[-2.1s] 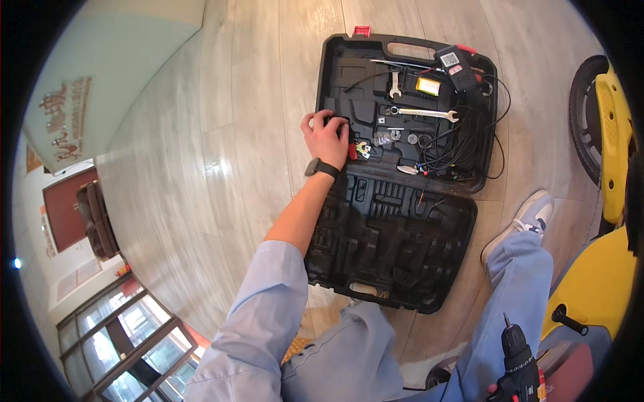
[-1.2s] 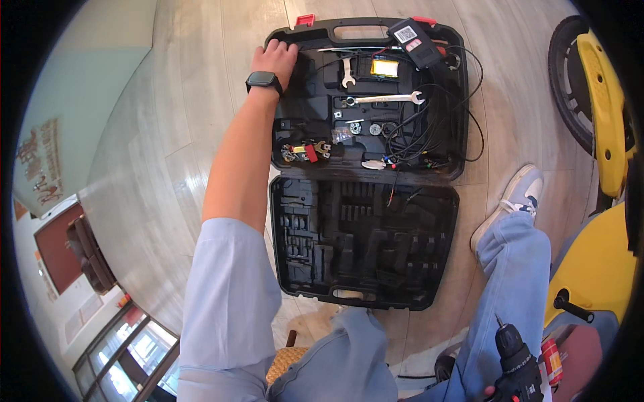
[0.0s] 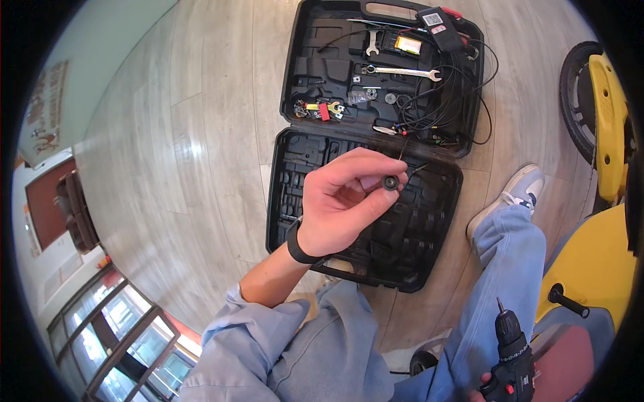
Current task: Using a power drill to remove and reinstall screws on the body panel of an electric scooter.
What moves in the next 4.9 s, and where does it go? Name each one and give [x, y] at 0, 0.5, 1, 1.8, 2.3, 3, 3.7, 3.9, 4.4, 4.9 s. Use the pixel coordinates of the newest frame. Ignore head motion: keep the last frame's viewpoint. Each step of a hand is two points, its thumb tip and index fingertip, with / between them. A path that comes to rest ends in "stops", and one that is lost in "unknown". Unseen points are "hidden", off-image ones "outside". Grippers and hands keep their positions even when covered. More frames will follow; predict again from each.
black socket bit: [390, 183] [392, 207] [390, 198] [384, 197] [368, 181] [342, 161] [360, 168] [364, 166] [352, 68] hidden
left hand: [388, 195]/[397, 165] [394, 213]/[402, 197] [388, 209]/[395, 192] [387, 200]/[391, 190] [370, 188]/[369, 175] [345, 165]/[340, 148] [359, 174]/[358, 158] [364, 173]/[364, 158] [353, 73]/[352, 63] [359, 65]/[360, 60]

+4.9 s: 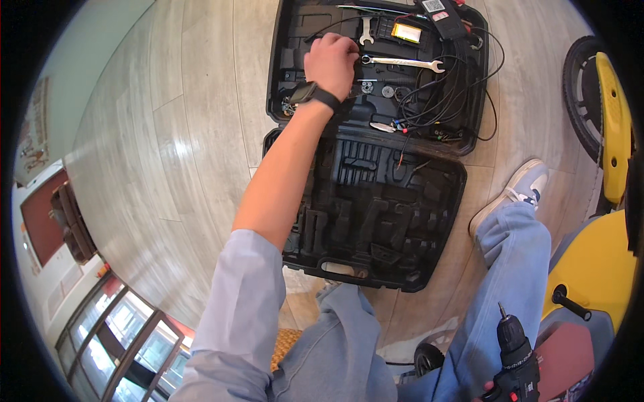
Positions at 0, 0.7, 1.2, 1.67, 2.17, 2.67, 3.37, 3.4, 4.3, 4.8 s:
black cordless power drill: [518, 363] [519, 363] [520, 363] [506, 376] [521, 366] outside outside outside outside outside
small black screw: hidden [394, 120] [416, 157] hidden hidden hidden hidden hidden hidden hidden
left hand: [353, 56]/[354, 50] [373, 120]/[391, 102] [411, 168]/[407, 142] [378, 215]/[380, 205] [307, 203]/[309, 187] [156, 375]/[138, 342] outside outside outside outside
right hand: outside/[491, 379] outside/[490, 380] outside/[491, 381] outside/[463, 382] [490, 389]/[484, 381] outside outside outside outside outside

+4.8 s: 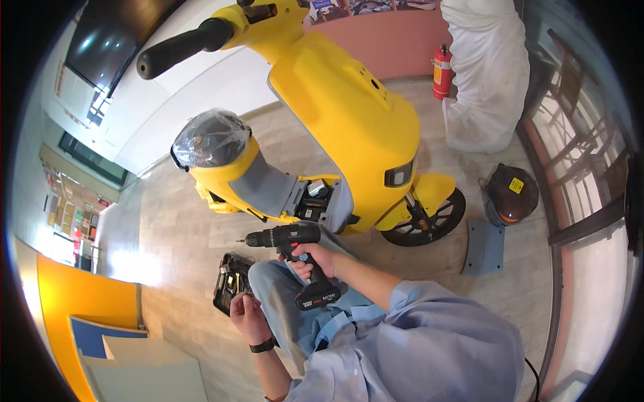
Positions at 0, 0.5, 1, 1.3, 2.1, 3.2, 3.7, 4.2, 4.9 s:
black cordless power drill: [290, 236] [306, 222] [308, 223] [301, 225] [326, 206] [322, 210] [307, 188] [320, 206] [321, 210]
left hand: [245, 296]/[246, 295] [249, 256]/[246, 251] [237, 278]/[240, 276] [237, 299]/[241, 297] [263, 274]/[264, 272] [286, 231]/[285, 227] [312, 224]/[310, 220] [328, 230]/[322, 223] [329, 229]/[319, 221]
right hand: [295, 253]/[283, 259] [308, 239]/[293, 244] [322, 236]/[306, 242] [320, 235]/[304, 241] [339, 220]/[327, 217] [326, 212]/[313, 216] [310, 199]/[315, 207] [320, 218]/[327, 222] [322, 223]/[329, 224]

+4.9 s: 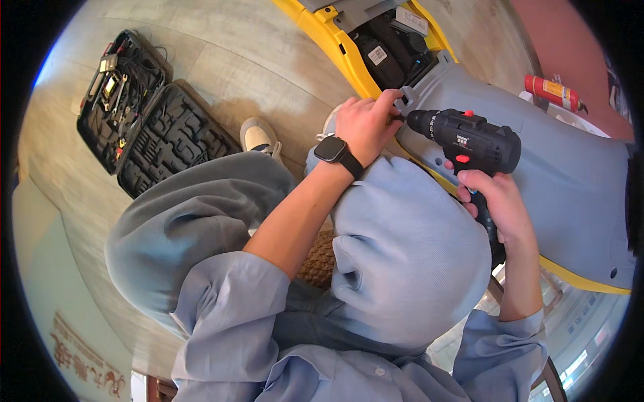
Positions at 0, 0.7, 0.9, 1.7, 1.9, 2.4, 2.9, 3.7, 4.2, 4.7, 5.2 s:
black cordless power drill: [473, 139] [475, 131] [471, 126] [462, 99] [453, 91] [458, 84] [464, 86] [466, 91] [458, 80] [456, 90] [449, 108]
left hand: [396, 123]/[400, 99] [391, 126]/[364, 99] [400, 127]/[389, 115] [396, 113]/[393, 107] [393, 86]/[392, 90] [395, 91]/[384, 98] [393, 88]/[372, 98] [392, 89]/[377, 98] stops
right hand: [463, 173]/[453, 169] [468, 168]/[459, 163] [466, 163]/[457, 159] [469, 136]/[466, 139] [466, 130]/[467, 132] [481, 124]/[476, 121] [493, 122]/[485, 115] [491, 125]/[486, 115] [490, 114]/[487, 109] [486, 120]/[473, 99] [481, 131]/[462, 97]

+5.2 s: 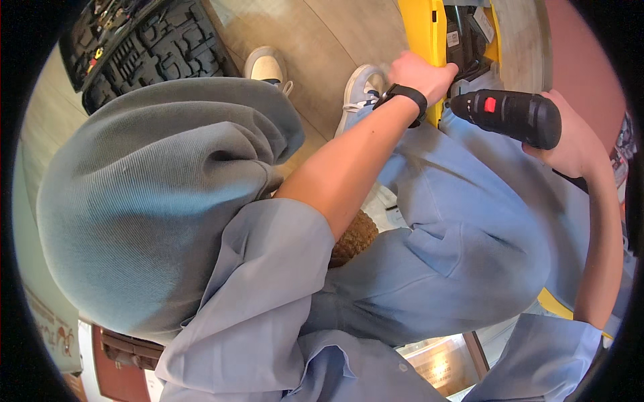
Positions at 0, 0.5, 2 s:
black cordless power drill: [511, 115] [511, 127] [526, 119]
right hand: [533, 147]/[527, 112] [529, 140]/[530, 124] [551, 137]/[548, 120]

